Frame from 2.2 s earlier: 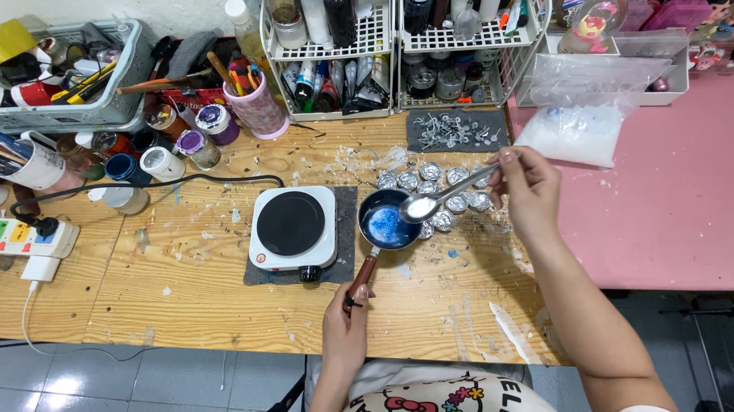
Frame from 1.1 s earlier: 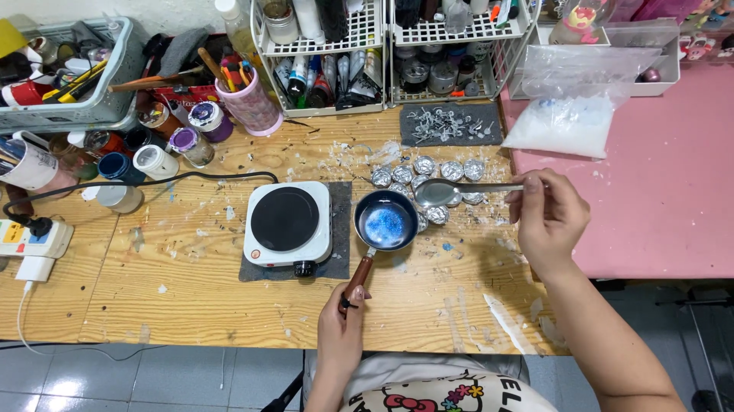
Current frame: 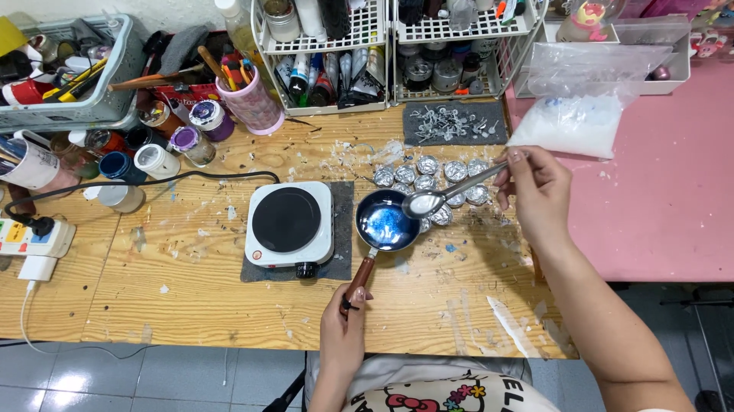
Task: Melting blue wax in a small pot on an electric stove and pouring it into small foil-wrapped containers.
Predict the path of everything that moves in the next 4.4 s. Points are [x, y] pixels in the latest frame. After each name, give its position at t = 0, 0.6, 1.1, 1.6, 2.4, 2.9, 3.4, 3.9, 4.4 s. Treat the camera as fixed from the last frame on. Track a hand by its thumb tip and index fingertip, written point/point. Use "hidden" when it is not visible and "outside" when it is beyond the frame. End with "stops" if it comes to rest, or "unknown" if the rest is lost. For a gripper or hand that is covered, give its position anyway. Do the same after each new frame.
small blue pot with wooden handle: [387, 225] [378, 226] [380, 226] [397, 222] [394, 223] [386, 224] [390, 222] [402, 219] [407, 219]
metal spoon: [454, 190] [460, 197] [464, 187] [425, 212] [456, 190] [483, 189] [477, 190] [456, 188] [435, 216]
left hand: [361, 290]/[370, 298] [354, 292]/[362, 299] [355, 290]/[366, 298] [370, 289]/[376, 295] [368, 288]/[375, 296] [361, 288]/[370, 298] [364, 285]/[372, 295] [375, 282]/[383, 292] [380, 282]/[385, 293]
right hand: [513, 153]/[499, 161] [498, 176]/[491, 178] [524, 164]/[513, 167] [459, 195]/[454, 194] [513, 154]/[497, 162] [535, 161]/[525, 169] [512, 187]/[509, 187] [519, 178]/[507, 183] [468, 198]/[462, 196]

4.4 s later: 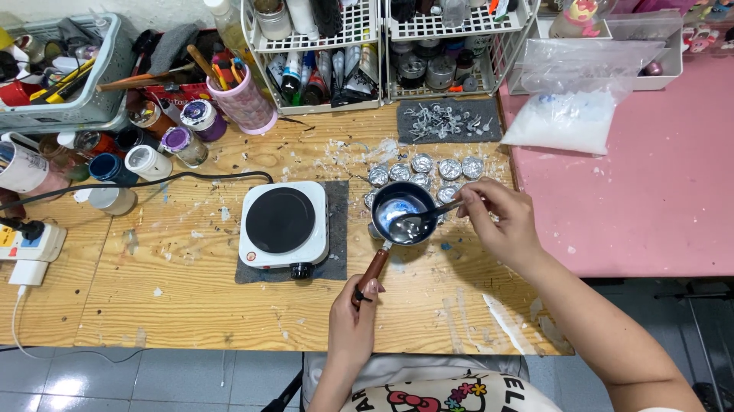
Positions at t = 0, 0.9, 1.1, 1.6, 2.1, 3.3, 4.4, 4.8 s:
small blue pot with wooden handle: [401, 219] [402, 216] [397, 216] [392, 215] [396, 213] [411, 209] [389, 208] [384, 208]
metal spoon: [429, 215] [465, 179] [481, 171] [490, 172] [492, 167] [446, 189] [491, 169] [491, 167]
left hand: [375, 282]/[380, 293] [374, 281]/[381, 286] [370, 281]/[377, 287] [365, 281]/[374, 288] [370, 279]/[378, 284] [383, 273]/[388, 280] [361, 275]/[371, 284] [358, 273]/[368, 284]
right hand: [462, 197]/[456, 195] [524, 144]/[510, 152] [546, 138]/[530, 145] [542, 150]/[533, 156] [546, 160]/[536, 165] [503, 157]/[490, 160] [543, 146]/[530, 153] [547, 139]/[534, 148]

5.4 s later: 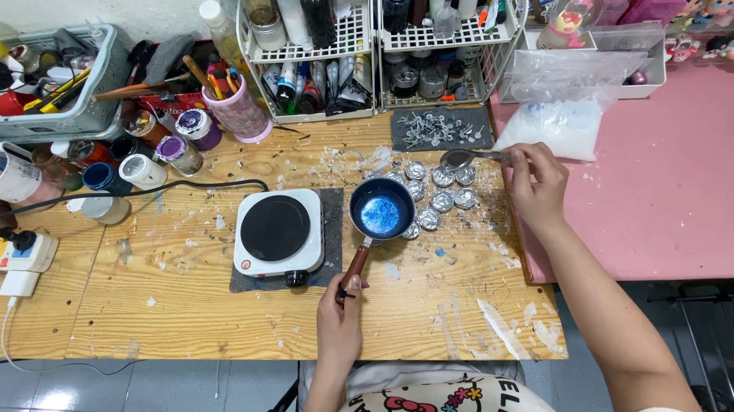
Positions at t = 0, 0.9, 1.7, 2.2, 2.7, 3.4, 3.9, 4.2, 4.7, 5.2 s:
metal spoon: [478, 154] [413, 206] [435, 189] [484, 153] [473, 151] [419, 205] [425, 193] [446, 158] [449, 145] [445, 145]
left hand: [356, 278]/[366, 288] [370, 278]/[376, 287] [372, 277]/[378, 287] [364, 283]/[371, 288] [364, 282]/[373, 288] [370, 278]/[377, 287] [366, 275]/[373, 286] [358, 282]/[368, 290] stops
right hand: [519, 148]/[514, 149] [450, 190]/[442, 190] [488, 153]/[476, 161] [538, 125]/[527, 133] [509, 151]/[502, 153] [452, 189]/[445, 190] [474, 154]/[463, 161] [500, 120]/[488, 130] [489, 118]/[480, 124] [473, 141]/[470, 141]

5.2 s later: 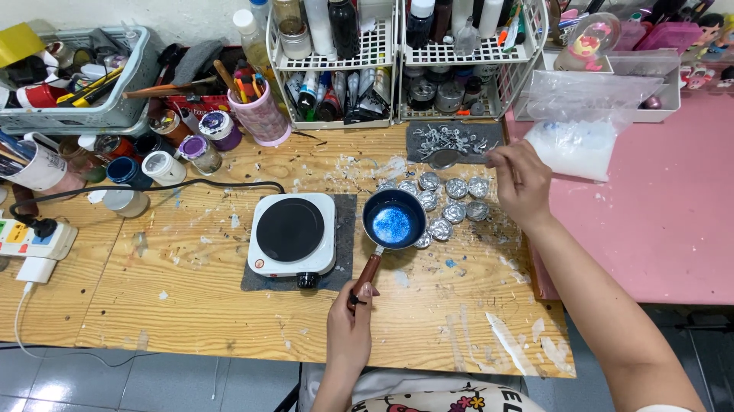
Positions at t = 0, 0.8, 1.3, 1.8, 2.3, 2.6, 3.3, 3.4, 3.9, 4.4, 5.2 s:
small blue pot with wooden handle: [392, 224] [409, 222] [412, 223] [404, 222] [403, 224] [404, 225] [424, 227] [424, 227] [424, 228] [417, 226] [417, 227]
metal spoon: [463, 158] [437, 210] [452, 203] [511, 164] [522, 168] [518, 168] [455, 214] [452, 217] [473, 206] [528, 195] [521, 192]
left hand: [368, 288]/[376, 295] [385, 283]/[391, 294] [386, 282]/[392, 291] [377, 285]/[386, 293] [375, 286]/[384, 295] [377, 286]/[385, 293] [395, 288]/[398, 297] [397, 288]/[398, 298] [395, 288]/[399, 298] [388, 287]/[393, 295] [389, 288]/[394, 296]
right hand: [492, 155]/[488, 155] [474, 194]/[467, 194] [505, 169]/[493, 176] [576, 137]/[560, 145] [572, 151]/[562, 156] [559, 165]/[553, 168] [495, 210]/[489, 211] [491, 206]/[485, 207] [529, 175]/[516, 179] [589, 169]/[574, 175] [574, 190]/[562, 200]

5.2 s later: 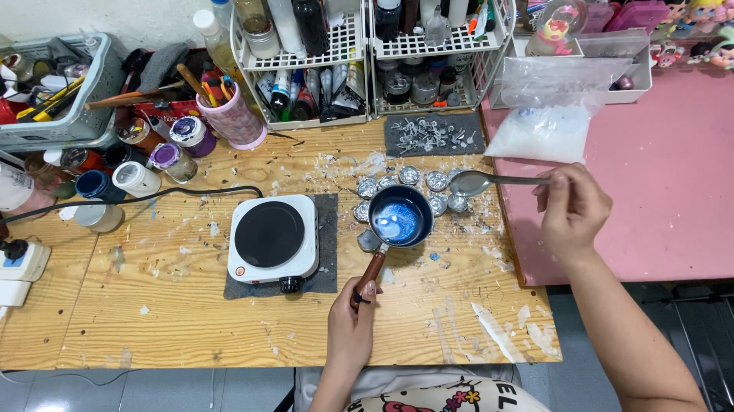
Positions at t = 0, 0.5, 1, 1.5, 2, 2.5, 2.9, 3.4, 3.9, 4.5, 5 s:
small blue pot with wooden handle: [398, 221] [409, 223] [409, 224] [397, 223] [398, 222] [410, 223] [410, 224] [409, 224] [389, 225] stops
metal spoon: [499, 180] [436, 211] [450, 201] [506, 177] [497, 181] [438, 210] [440, 208] [445, 197] [480, 157] [492, 154] [497, 156]
left hand: [373, 284]/[378, 292] [382, 285]/[386, 293] [382, 286]/[386, 295] [370, 287]/[376, 294] [372, 286]/[379, 293] [383, 286]/[386, 294] [382, 285]/[387, 296] [383, 283]/[388, 294] [362, 291]/[371, 296] stops
right hand: [550, 175]/[538, 185] [473, 200]/[470, 202] [503, 165]/[490, 172] [563, 154]/[551, 162] [537, 178]/[531, 185] [477, 202]/[470, 204] [489, 175]/[478, 179] [496, 158]/[483, 166] [532, 128]/[520, 138] [544, 130]/[534, 137] [538, 150]/[532, 154]

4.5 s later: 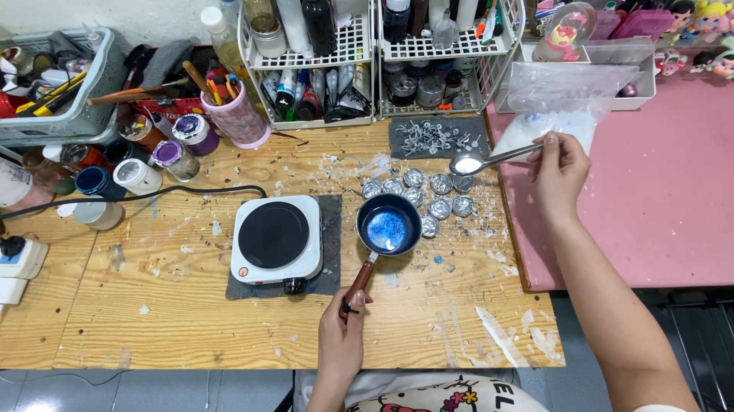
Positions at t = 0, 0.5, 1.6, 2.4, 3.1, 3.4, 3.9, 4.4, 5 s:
small blue pot with wooden handle: [387, 229] [387, 229] [395, 231] [371, 252] [367, 267] [367, 268] [368, 270] [373, 264] [397, 263]
metal spoon: [495, 158] [501, 160] [428, 208] [449, 153] [448, 168] [433, 164] [419, 171] [430, 193] [421, 248]
left hand: [360, 293]/[370, 301] [360, 294]/[370, 300] [370, 294]/[377, 303] [343, 319]/[352, 329] [335, 335]/[345, 346] [336, 337]/[345, 346] [335, 338]/[345, 349] [342, 330]/[351, 341] [361, 326]/[364, 334]
right hand: [548, 135]/[538, 142] [543, 156]/[537, 159] [476, 170]/[464, 176] [496, 125]/[486, 133] [490, 144]/[483, 148] [478, 137]/[469, 143] [460, 151]/[453, 155] [497, 175]/[487, 178] [463, 226]/[456, 225]

